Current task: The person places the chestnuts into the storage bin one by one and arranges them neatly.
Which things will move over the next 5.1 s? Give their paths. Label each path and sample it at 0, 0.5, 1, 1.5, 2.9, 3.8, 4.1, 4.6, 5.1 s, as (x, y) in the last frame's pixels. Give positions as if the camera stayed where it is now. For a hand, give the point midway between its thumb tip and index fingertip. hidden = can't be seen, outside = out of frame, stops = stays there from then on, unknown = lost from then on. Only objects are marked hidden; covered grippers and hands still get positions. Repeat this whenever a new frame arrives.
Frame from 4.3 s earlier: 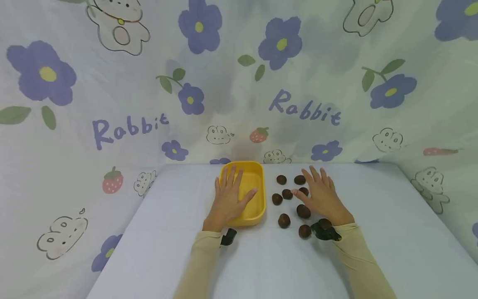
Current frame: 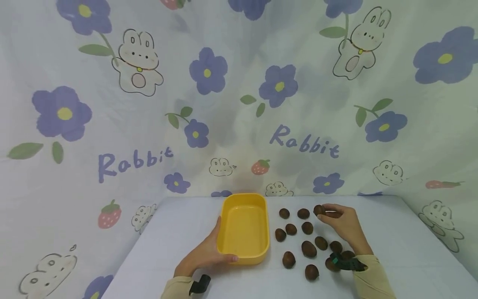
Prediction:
brown chestnut: (319, 210) (308, 211) (291, 214) (272, 216) (234, 232) (227, 242) (227, 243) stops
right hand: (313, 213) (302, 214) (286, 215) (267, 218) (227, 236) (219, 246) (219, 248) (222, 239) (269, 208)

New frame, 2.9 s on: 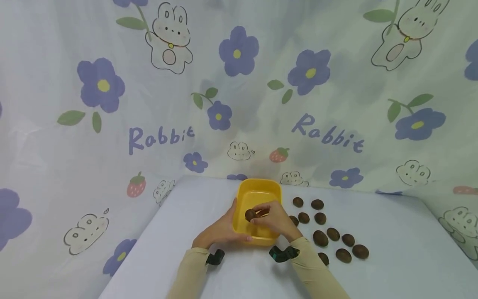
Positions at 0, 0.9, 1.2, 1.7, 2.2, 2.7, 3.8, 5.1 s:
brown chestnut: (250, 215) (242, 224) (243, 225) stops
brown chestnut: (303, 218) (303, 218) (303, 218) (303, 218) (303, 218) (303, 218) (304, 215) (300, 208)
right hand: (243, 218) (235, 227) (234, 229) (238, 221) (287, 196) (302, 201) (299, 213) (294, 209)

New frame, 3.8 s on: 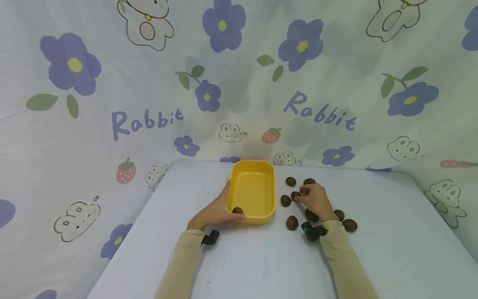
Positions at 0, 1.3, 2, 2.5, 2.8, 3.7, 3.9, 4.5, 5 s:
brown chestnut: (296, 196) (292, 190) (277, 186) (265, 189) (255, 188) (239, 197) (239, 198) (236, 199) (234, 200)
right hand: (291, 195) (287, 191) (273, 187) (261, 191) (251, 190) (233, 198) (232, 201) (235, 200) (225, 203)

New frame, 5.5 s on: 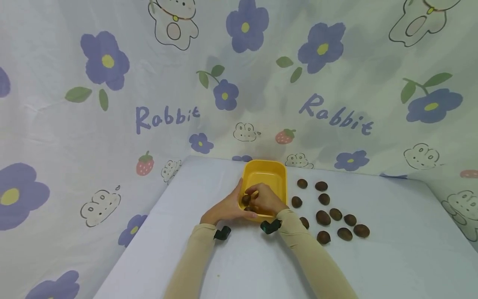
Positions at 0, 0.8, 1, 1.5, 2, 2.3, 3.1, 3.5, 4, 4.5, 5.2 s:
brown chestnut: (297, 202) (297, 202) (297, 202) (297, 202) (297, 202) (297, 202) (298, 201) (298, 200) (297, 190) (291, 182) (273, 191)
right hand: (239, 201) (239, 203) (242, 198) (281, 179) (294, 185) (295, 191) (290, 202) (290, 202) (290, 191) (286, 184) (267, 192)

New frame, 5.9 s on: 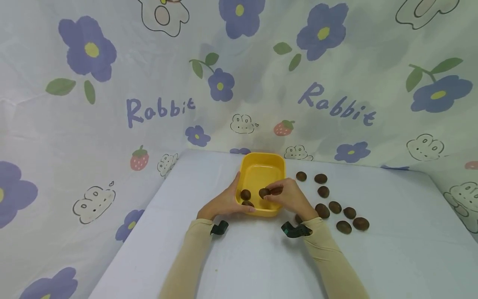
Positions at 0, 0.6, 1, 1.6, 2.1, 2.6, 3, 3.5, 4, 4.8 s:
brown chestnut: (264, 193) (261, 201) (260, 203) (258, 205) stops
right hand: (258, 195) (254, 205) (253, 207) (252, 208) (270, 184) (312, 171) (326, 178) (321, 188) (318, 192) (316, 189)

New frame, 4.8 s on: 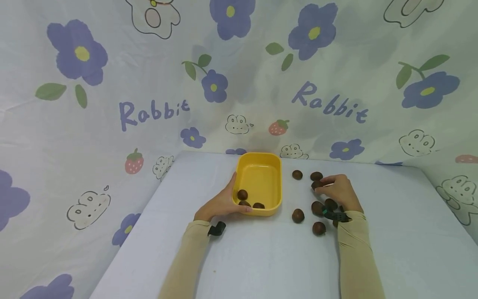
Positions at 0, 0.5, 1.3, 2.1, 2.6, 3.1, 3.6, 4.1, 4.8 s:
brown chestnut: (316, 185) (303, 176) (276, 178) (259, 187) (257, 193) (256, 196) stops
right hand: (311, 187) (298, 178) (272, 181) (254, 190) (251, 196) (250, 199) (249, 200) (250, 197) (291, 161)

